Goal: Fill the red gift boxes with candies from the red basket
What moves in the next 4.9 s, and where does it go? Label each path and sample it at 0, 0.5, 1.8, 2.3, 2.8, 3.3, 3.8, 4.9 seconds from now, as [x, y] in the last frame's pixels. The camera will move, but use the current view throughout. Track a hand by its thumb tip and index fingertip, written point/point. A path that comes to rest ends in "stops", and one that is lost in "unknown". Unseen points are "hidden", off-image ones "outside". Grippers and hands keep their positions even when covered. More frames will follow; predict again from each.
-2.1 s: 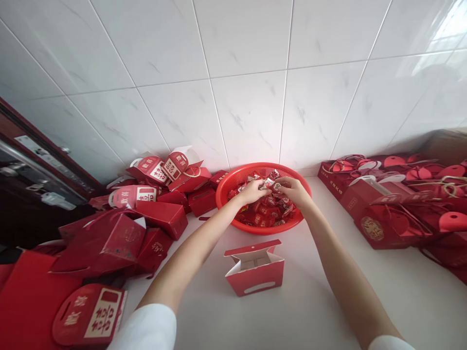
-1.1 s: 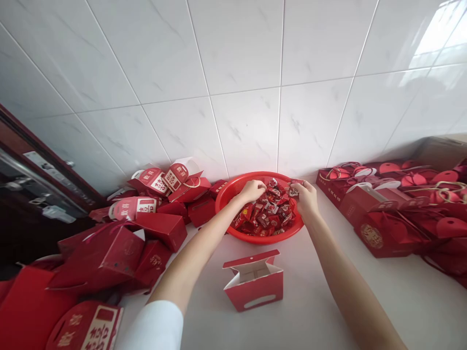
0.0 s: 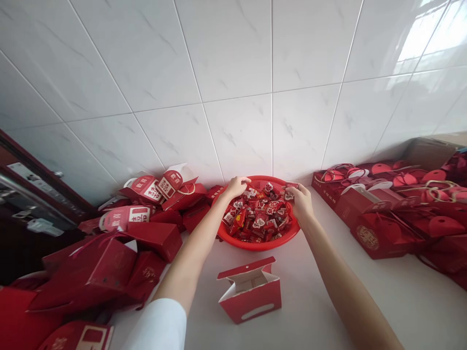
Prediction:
handful of wrapped candies: [289, 195] [288, 195] [289, 195] [279, 184] [279, 191] [277, 194] [275, 196] [282, 195]
left hand: [246, 189]/[253, 185] [252, 199]/[250, 191] [270, 197]/[271, 191] [273, 180]/[268, 188] [258, 198]/[255, 198] [251, 204]/[258, 199] [269, 198]/[269, 193] [263, 213]/[257, 207]
right hand: [286, 189]/[290, 187] [285, 189]/[288, 187] [286, 187]/[288, 187] [282, 184]/[283, 186] [280, 186]/[281, 187] [278, 187]/[279, 188] [273, 190]/[276, 191] [282, 187]/[283, 187]

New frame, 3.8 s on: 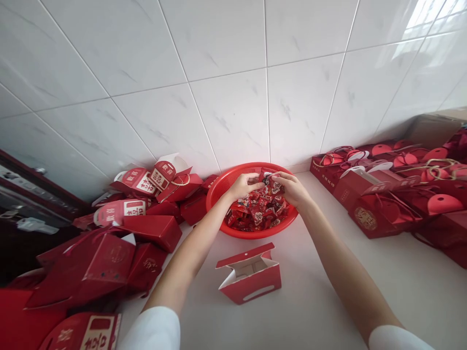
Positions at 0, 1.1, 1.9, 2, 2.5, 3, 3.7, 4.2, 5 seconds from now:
handful of wrapped candies: [272, 183] [279, 182] [281, 179] stops
left hand: [266, 185]/[266, 180] [261, 200]/[255, 195] [266, 204]/[263, 201] [265, 205]/[261, 201] [268, 200]/[261, 198] [272, 210]/[280, 201] [268, 183]/[267, 189] [257, 165]/[259, 171] [267, 220]/[269, 213]
right hand: [271, 176]/[273, 177] [279, 173]/[280, 173] [284, 170]/[287, 172] stops

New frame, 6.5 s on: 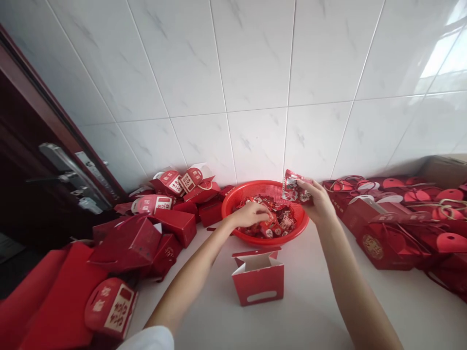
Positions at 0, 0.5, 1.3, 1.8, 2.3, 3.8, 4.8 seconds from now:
red gift box with oval window: [258, 278] [258, 278] [261, 276] [266, 271] [267, 269] [268, 268] [272, 263]
handful of wrapped candies: [295, 189] [299, 226] [296, 222] [279, 228] [278, 227] [270, 234] [273, 239]
small orange-wrapped candy: [269, 216] [254, 254] hidden hidden hidden hidden hidden
left hand: [268, 218]/[268, 222] [250, 254]/[260, 251] [250, 256]/[255, 259] [262, 256]/[260, 228] [261, 254]/[264, 235] [261, 269]/[265, 237] [258, 268]/[265, 232]
right hand: [295, 181]/[299, 182] [288, 225]/[293, 216] [283, 225]/[290, 216] [267, 237]/[267, 230] [268, 235]/[266, 228] [269, 235]/[262, 224] [276, 235]/[278, 229]

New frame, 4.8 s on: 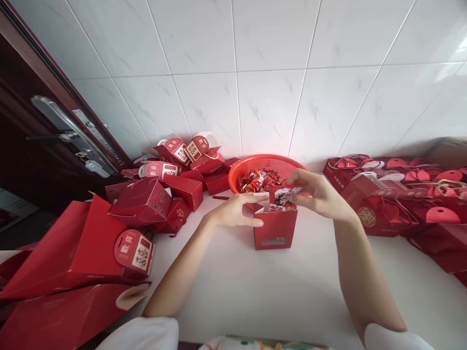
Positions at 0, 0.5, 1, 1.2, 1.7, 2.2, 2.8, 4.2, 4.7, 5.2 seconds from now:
handful of wrapped candies: [282, 199] [271, 192] [273, 201] [275, 202] [277, 194] [274, 208] hidden hidden hidden hidden
left hand: [263, 226]/[270, 197] [271, 210]/[268, 214] [275, 216]/[276, 212] [275, 215]/[278, 211] [271, 213]/[277, 204] [270, 220]/[278, 205] [269, 217]/[274, 207] stops
right hand: [284, 196]/[287, 191] [279, 190]/[273, 175] [285, 199]/[275, 191] [283, 201]/[274, 197] [282, 194]/[282, 192] [281, 208]/[267, 203] [275, 208]/[277, 221] [267, 239]/[258, 220] [270, 243]/[264, 224] [263, 240]/[262, 222]

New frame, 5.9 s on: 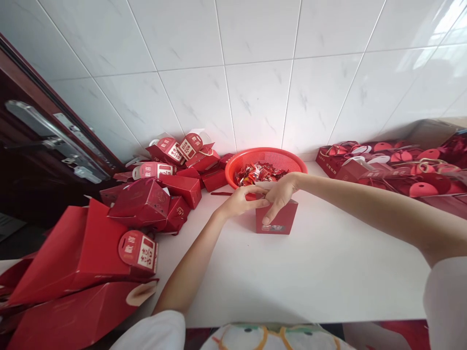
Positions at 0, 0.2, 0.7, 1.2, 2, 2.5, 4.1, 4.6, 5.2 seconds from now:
red gift box with oval window: [276, 214] [275, 213] [275, 201] [269, 207] [269, 207] [273, 203] outside hidden hidden
left hand: [273, 205]/[272, 196] [272, 207]/[273, 196] [267, 192]/[267, 184] [257, 180]/[254, 167] [257, 185]/[258, 184] [259, 180]/[261, 179] [263, 190]/[259, 202] [262, 190]/[258, 203] [228, 170]/[232, 167]
right hand: [268, 230]/[266, 215] [266, 228]/[279, 216] [290, 187]/[284, 175] [281, 180]/[285, 187] [278, 177]/[277, 186] [283, 174]/[280, 181] outside unknown

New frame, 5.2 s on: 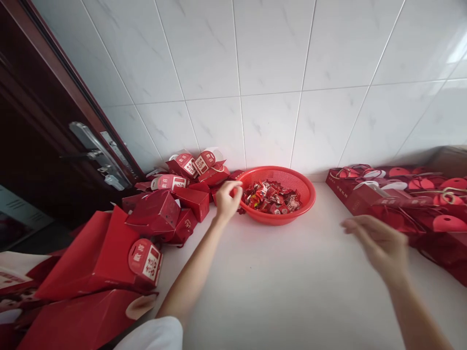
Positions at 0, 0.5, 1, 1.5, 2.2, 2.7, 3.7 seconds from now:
red gift box with oval window: [215, 175] [218, 172] [223, 170] [225, 169] [225, 177] [279, 235] [269, 242]
left hand: [237, 187]/[241, 184] [213, 169]/[211, 162] [218, 165]/[218, 159] [223, 158]/[225, 160] [219, 144]/[213, 153] [265, 201]/[266, 211] [268, 219]/[264, 219]
right hand: [345, 223]/[344, 226] [298, 244]/[299, 256] [294, 248]/[297, 260] [291, 249]/[294, 262] [291, 247]/[293, 259] [307, 210]/[297, 215] [283, 213]/[291, 232]

